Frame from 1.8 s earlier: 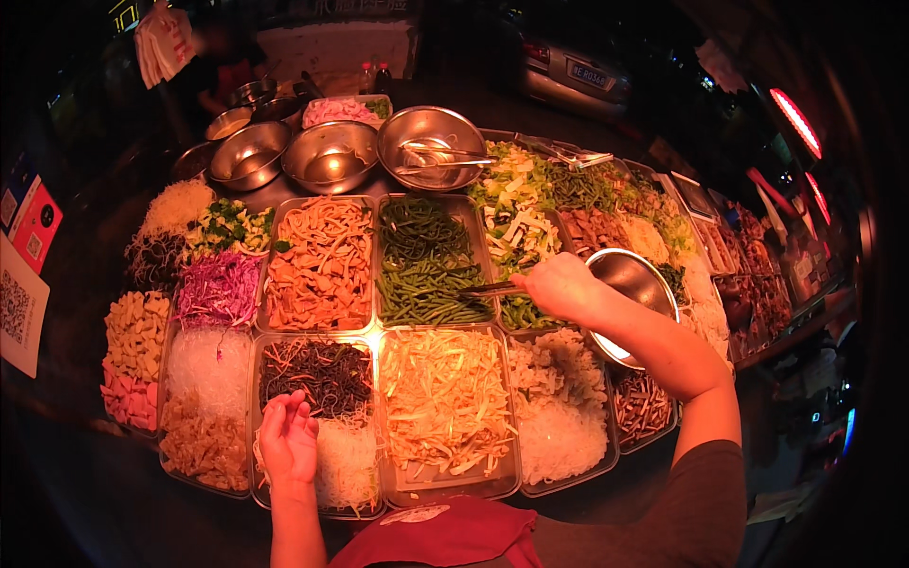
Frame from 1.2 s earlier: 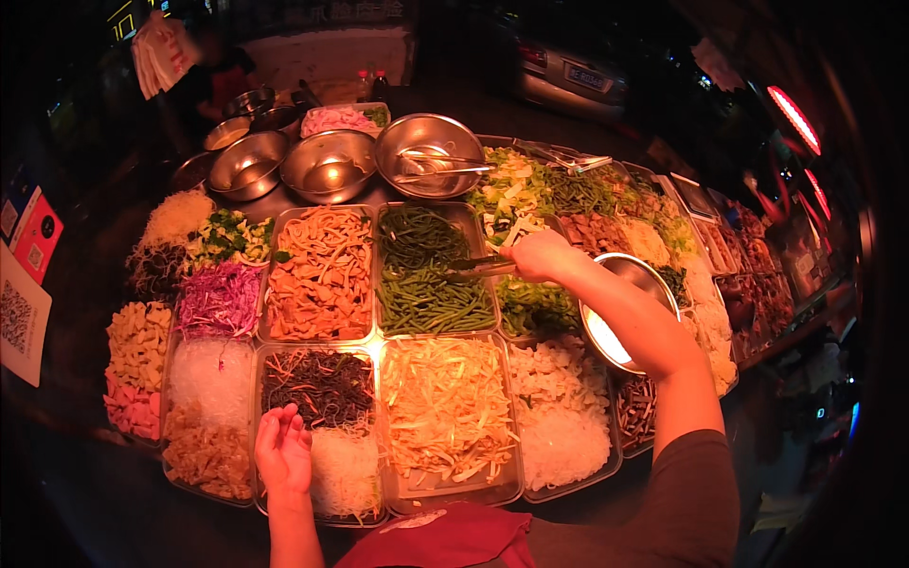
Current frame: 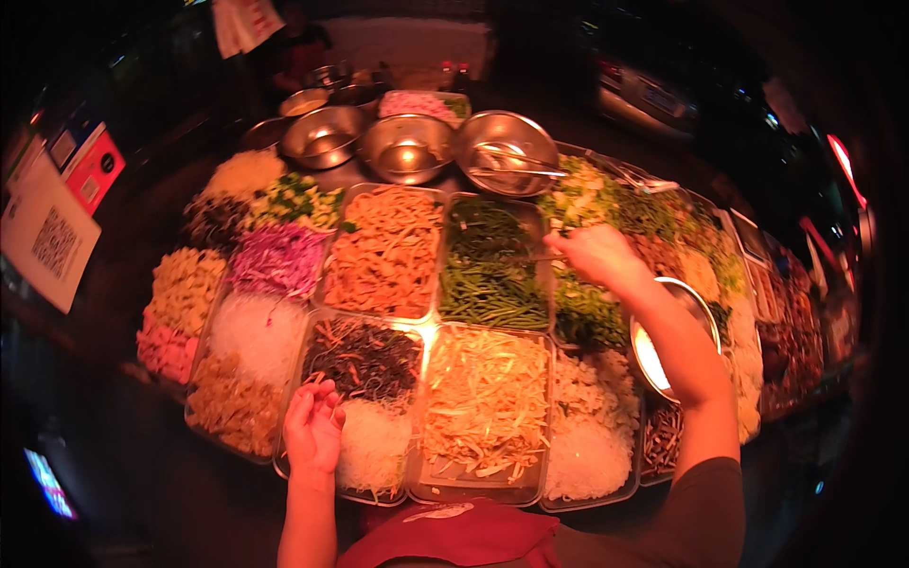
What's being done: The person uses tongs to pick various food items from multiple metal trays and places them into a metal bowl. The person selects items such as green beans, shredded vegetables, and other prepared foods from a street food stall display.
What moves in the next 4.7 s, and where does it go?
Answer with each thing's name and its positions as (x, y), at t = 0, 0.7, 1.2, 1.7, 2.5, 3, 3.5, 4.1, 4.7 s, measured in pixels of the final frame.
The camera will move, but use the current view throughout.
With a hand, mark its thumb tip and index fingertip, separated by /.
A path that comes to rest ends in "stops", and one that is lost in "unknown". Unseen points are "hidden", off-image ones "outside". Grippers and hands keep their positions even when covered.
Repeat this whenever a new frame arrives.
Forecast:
metal serving tongs: (534, 254) (372, 224) (351, 200) (356, 231) (344, 269) (365, 282) (442, 232) (458, 225) (464, 205)
left hand: (304, 393)/(310, 386) (198, 413)/(200, 405) (126, 377)/(130, 369) (129, 338)/(136, 332) (141, 346)/(147, 343) (150, 347)/(156, 344) (156, 330)/(162, 326) stops
right hand: (568, 254)/(555, 240) (400, 224)/(396, 218) (379, 201)/(382, 193) (379, 240)/(386, 243) (376, 268)/(380, 262) (392, 275)/(401, 276) (472, 236)/(468, 221) (485, 229)/(490, 234) (487, 216)/(493, 216)

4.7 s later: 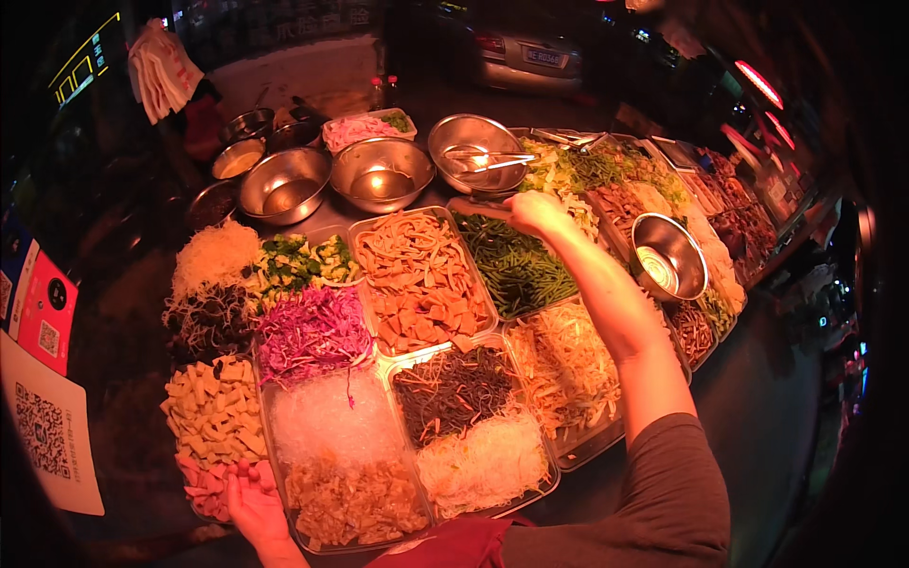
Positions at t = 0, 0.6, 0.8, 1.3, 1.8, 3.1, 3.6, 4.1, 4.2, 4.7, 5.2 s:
metal serving tongs: (487, 210) (467, 222) (470, 224) (499, 216) (491, 226) (496, 190) (487, 232) (434, 229) (430, 232) (420, 218) (432, 225)
left hand: (228, 475)/(231, 465) (223, 488)/(227, 479) (217, 482)/(220, 471) (221, 481)/(224, 470) (220, 495)/(224, 487) (225, 497)/(230, 487) (228, 489)/(231, 481) (228, 495)/(233, 488) (224, 498)/(229, 491) (223, 512)/(224, 503) (453, 381)/(440, 364)
right hand: (515, 213)/(514, 211) (485, 227)/(489, 224) (493, 231)/(492, 226) (523, 230)/(524, 220) (516, 235)/(511, 226) (518, 207)/(519, 198) (492, 224)/(502, 210) (472, 229)/(450, 220) (458, 219)/(439, 215) (438, 211)/(444, 201) (457, 209)/(457, 204)

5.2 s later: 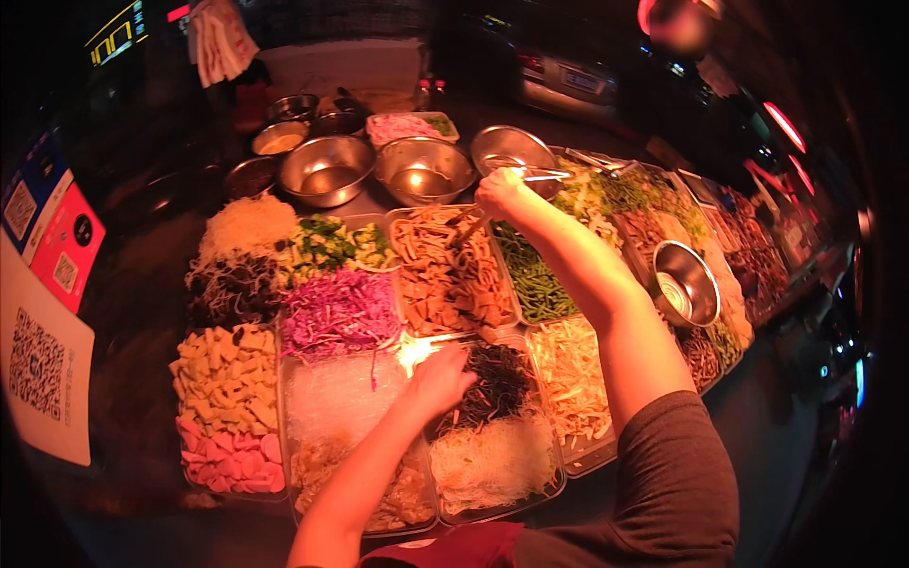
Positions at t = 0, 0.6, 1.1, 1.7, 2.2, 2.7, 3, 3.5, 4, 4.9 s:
metal serving tongs: (469, 224) (484, 235) (488, 238) (500, 230) (517, 294) (484, 311) (534, 278) (521, 321) (538, 293) (399, 326)
left hand: (474, 376)/(462, 359) (448, 348)/(446, 340) (442, 345)/(443, 343) (443, 351)/(441, 348) (442, 345)/(442, 327) (443, 349)/(442, 349) (439, 349)/(439, 350) (443, 353)/(443, 351) (448, 360)/(445, 360) (291, 456)/(293, 449)
right hand: (495, 212)/(496, 207) (508, 220)/(509, 217) (514, 230)/(515, 227) (532, 220)/(534, 216) (538, 310)/(542, 305) (522, 319)/(513, 307) (576, 265)/(553, 259) (569, 318)/(542, 298) (583, 299)/(564, 272) (424, 359)/(431, 337)

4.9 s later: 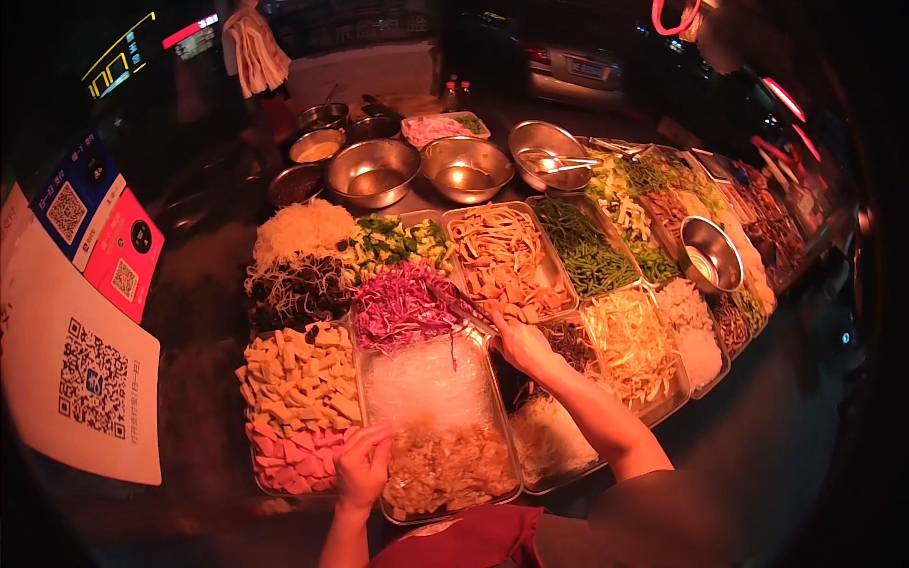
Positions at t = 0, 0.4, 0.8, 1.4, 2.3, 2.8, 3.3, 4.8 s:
metal serving tongs: (470, 310) (457, 319) (442, 308) (428, 323) (422, 284) (479, 259) (515, 280) (482, 262)
left hand: (387, 439)/(388, 432) (368, 439)/(370, 432) (370, 440)/(372, 433) (364, 444)/(365, 438) (371, 441)/(374, 434) (424, 367)/(416, 352) (418, 349)/(420, 340) (381, 385)/(383, 377)
right hand: (496, 338)/(500, 318) (501, 353)/(489, 324) (477, 338)/(480, 309) (469, 347)/(461, 324) (465, 299)/(456, 279) (473, 259)/(496, 274) (551, 284)/(522, 256) (536, 261)/(506, 250)

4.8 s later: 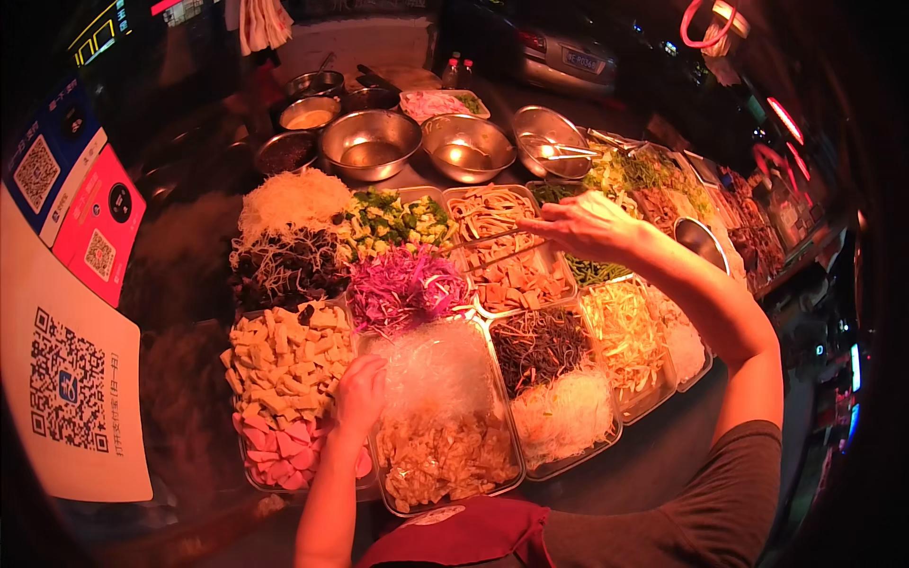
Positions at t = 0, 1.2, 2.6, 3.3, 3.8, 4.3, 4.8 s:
metal serving tongs: (497, 246) (480, 330) (491, 241) (454, 246) (415, 249) (431, 225) (429, 198)
left hand: (382, 372)/(383, 363) (352, 356)/(355, 346) (389, 349)/(384, 334) stops
right hand: (553, 248)/(522, 235) (533, 316)/(526, 301) (510, 239)/(530, 251) (476, 241)/(493, 261) (439, 238)/(444, 259) (455, 214)/(461, 234) (454, 184)/(466, 203)

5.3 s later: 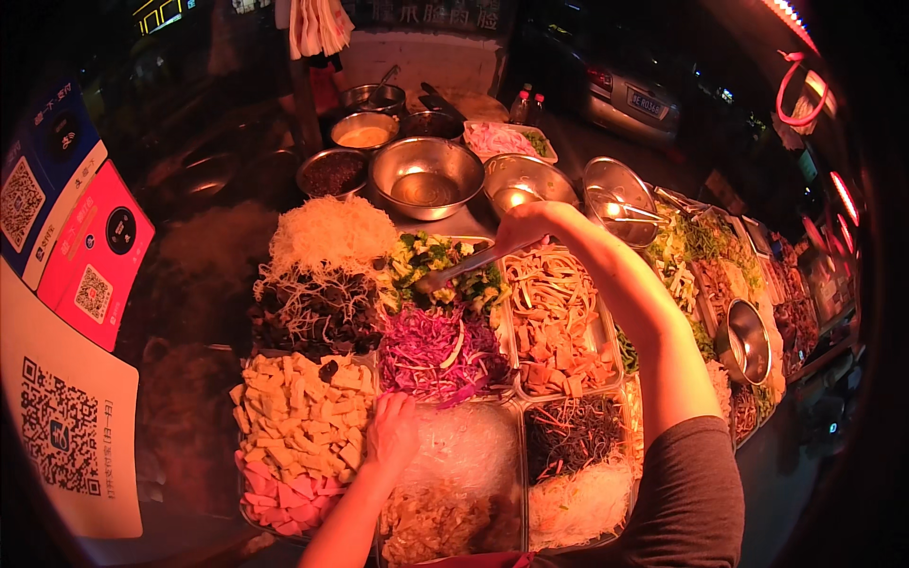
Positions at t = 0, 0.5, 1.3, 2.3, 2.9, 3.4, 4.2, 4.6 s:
metal serving tongs: (469, 264) (500, 222) (523, 294) (522, 282) (450, 342) (511, 314) (535, 368) (522, 411)
right hand: (507, 250)/(524, 242) (544, 213)/(522, 197) (569, 304)/(567, 286) (556, 273)/(551, 262) (498, 355)/(488, 335) (553, 342)/(538, 310) (583, 381)/(561, 347) (586, 393)/(548, 388)

